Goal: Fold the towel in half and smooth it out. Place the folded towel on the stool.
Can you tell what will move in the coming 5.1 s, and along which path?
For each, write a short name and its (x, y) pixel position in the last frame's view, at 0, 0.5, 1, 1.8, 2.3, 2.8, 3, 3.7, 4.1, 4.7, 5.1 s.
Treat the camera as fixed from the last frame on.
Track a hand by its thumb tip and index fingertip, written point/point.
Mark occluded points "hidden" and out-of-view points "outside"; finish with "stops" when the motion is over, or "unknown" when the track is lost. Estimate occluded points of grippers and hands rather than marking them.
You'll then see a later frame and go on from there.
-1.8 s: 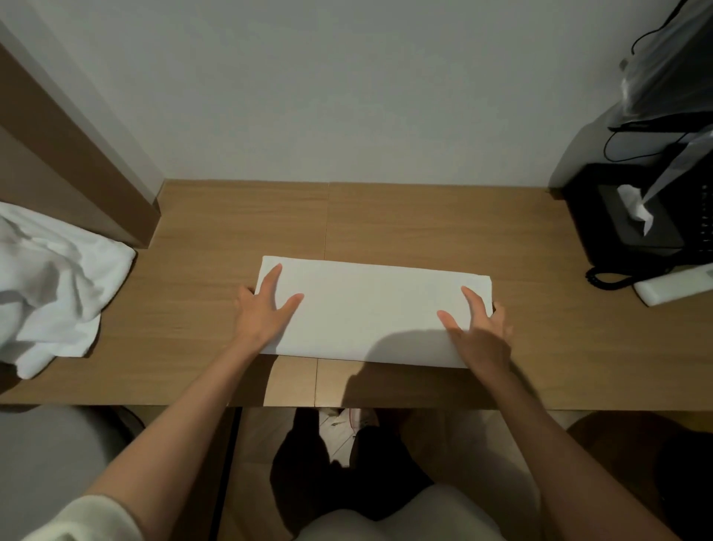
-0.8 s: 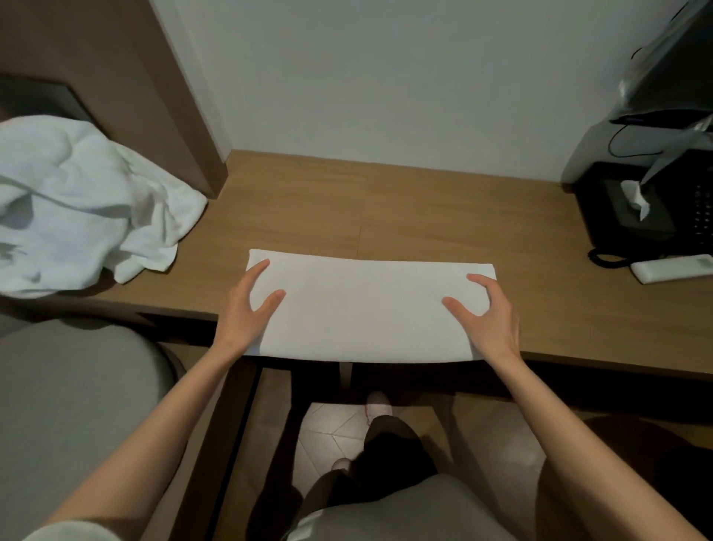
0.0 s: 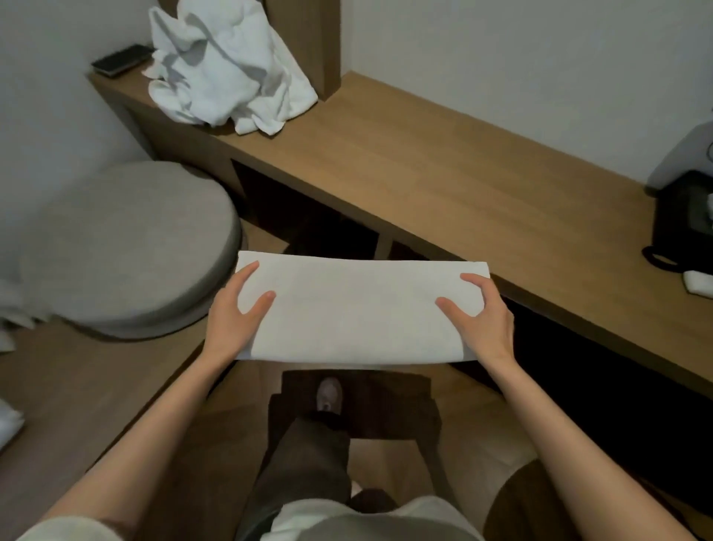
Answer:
white towel: (362, 310) (269, 425) outside outside outside outside outside outside outside outside outside
left hand: (271, 292)/(255, 262) (141, 465)/(107, 436) outside outside outside outside outside outside outside stops
right hand: (440, 296)/(462, 277) (345, 379)/(361, 347) (78, 501)/(98, 451) outside outside outside outside outside outside outside outside

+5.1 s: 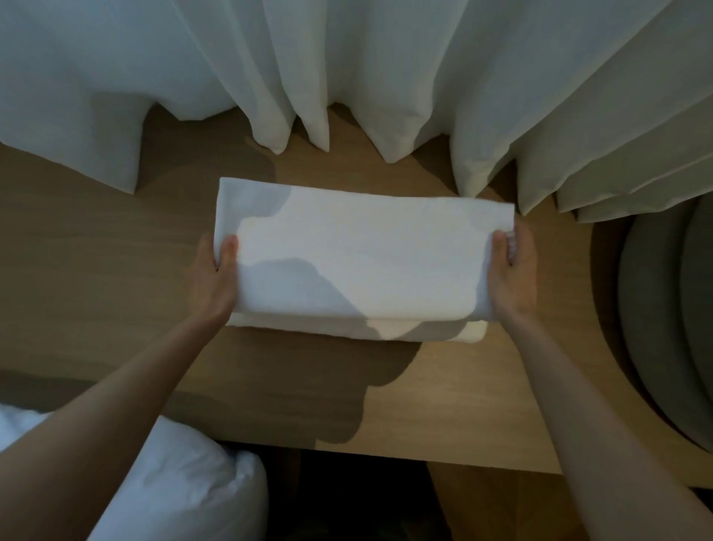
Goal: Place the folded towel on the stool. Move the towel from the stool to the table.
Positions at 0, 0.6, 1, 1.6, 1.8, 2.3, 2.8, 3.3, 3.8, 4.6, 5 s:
left hand: (232, 235)/(229, 239) (230, 235)/(229, 241) (300, 250)/(299, 211) (318, 302)/(305, 260) (368, 361)/(370, 315) outside unknown
right hand: (497, 229)/(495, 225) (501, 269)/(496, 275) (442, 269)/(465, 234) (432, 300)/(444, 257) (498, 369)/(504, 319) outside unknown

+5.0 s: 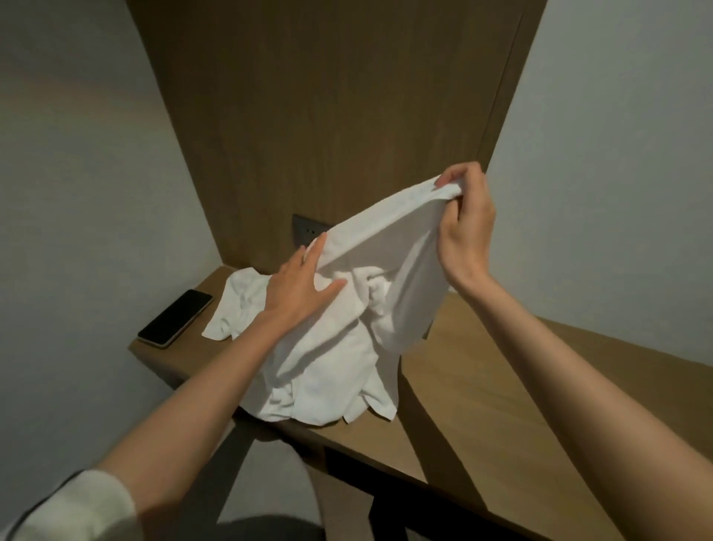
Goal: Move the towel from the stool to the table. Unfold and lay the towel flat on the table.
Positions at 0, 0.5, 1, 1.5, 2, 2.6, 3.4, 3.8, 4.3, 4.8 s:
white towel: (384, 251) (606, 296) outside outside outside (613, 488) (567, 481) (559, 475) stops
left hand: (344, 276)/(322, 233) (471, 254)/(492, 229) (593, 334)/(607, 334) (695, 449)/(691, 428) (701, 435)/(673, 399) (503, 335)/(506, 328) (543, 402)/(529, 368) (526, 381)/(504, 343) (526, 371)/(508, 338) (675, 456)/(674, 421)
right hand: (456, 197)/(438, 185) outside outside outside outside outside (581, 417)/(591, 390) (577, 410)/(587, 380) (596, 407)/(597, 382) outside

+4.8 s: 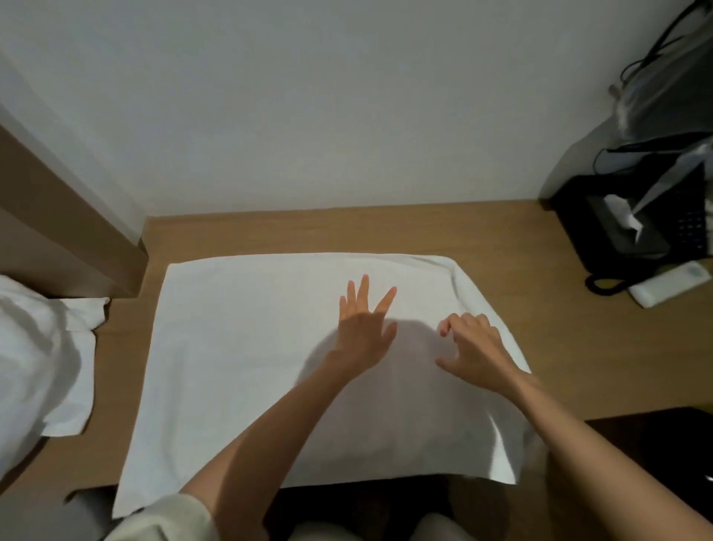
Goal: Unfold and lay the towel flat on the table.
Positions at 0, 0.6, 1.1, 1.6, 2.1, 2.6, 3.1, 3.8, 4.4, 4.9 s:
white towel: (329, 368) (347, 367) (384, 357) (396, 349) (385, 353) (385, 353) (385, 360) (405, 379) (334, 353) (300, 341)
left hand: (391, 320)/(391, 284) (436, 318)/(430, 289) (440, 280)/(421, 255) (450, 274)/(435, 248) (469, 295)/(455, 269) (505, 377)/(496, 342) (491, 447)/(491, 408) (476, 445)/(465, 406) outside/(168, 518) (149, 518)/(152, 511)
right hand: (437, 355)/(442, 334) (518, 305)/(511, 308) (549, 224)/(545, 231) (533, 246)/(537, 225) (520, 289)/(514, 265) (595, 364)/(584, 346) (612, 428)/(629, 417) (651, 373)/(641, 360) (409, 367)/(418, 382) (143, 496)/(154, 481)

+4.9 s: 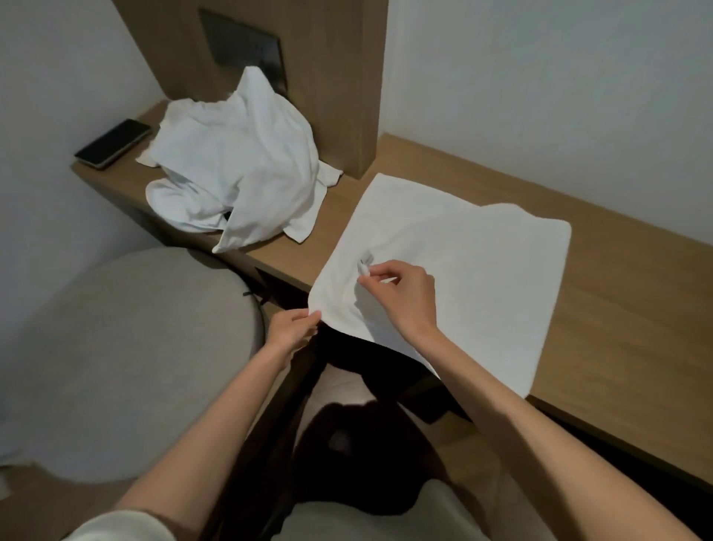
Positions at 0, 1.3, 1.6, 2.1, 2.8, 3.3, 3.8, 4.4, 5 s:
white towel: (451, 273) (459, 276) (459, 273) (517, 306) (463, 517) (465, 471) (516, 342) (505, 312) (505, 305)
left hand: (321, 312)/(318, 313) (360, 254)/(370, 265) (352, 211)/(365, 217) (337, 193)/(357, 201) (315, 400)/(331, 381) (346, 328)/(361, 323) (440, 216)/(449, 218) (457, 186)/(461, 192) (505, 227)/(504, 204)
right hand: (361, 275)/(365, 273) (419, 308)/(412, 291) (526, 343)/(522, 315) outside outside (676, 515)/(693, 495) (659, 321)/(683, 312) (625, 256)/(626, 241) (559, 250)/(571, 228)

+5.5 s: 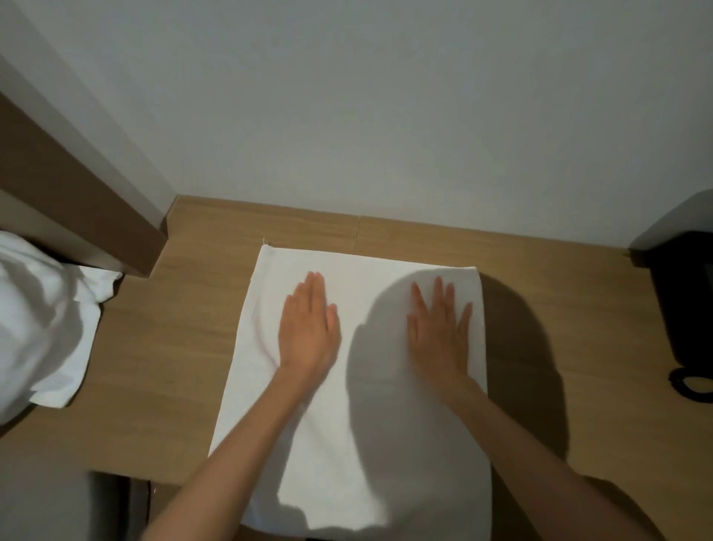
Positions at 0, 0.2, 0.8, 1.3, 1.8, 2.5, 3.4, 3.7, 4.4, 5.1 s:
white towel: (359, 385) (359, 385) (359, 385) (363, 392) (366, 395) (363, 403) (325, 436) (319, 440) (327, 428) (329, 434)
left hand: (328, 303)/(313, 272) (344, 345)/(338, 310) (284, 344)/(275, 310) (252, 408)/(227, 384) (267, 452)/(282, 415) (255, 485)/(268, 418) (195, 496)/(181, 490) (156, 483)/(157, 488) (184, 500)/(188, 497) (184, 502)/(175, 485)
right hand: (411, 312)/(418, 278) (382, 348)/(387, 312) (416, 345)/(420, 310) (344, 402)/(337, 363) (355, 421)/(346, 403) (363, 447)/(353, 448) (210, 509)/(197, 471) (304, 511)/(288, 488) outside outside

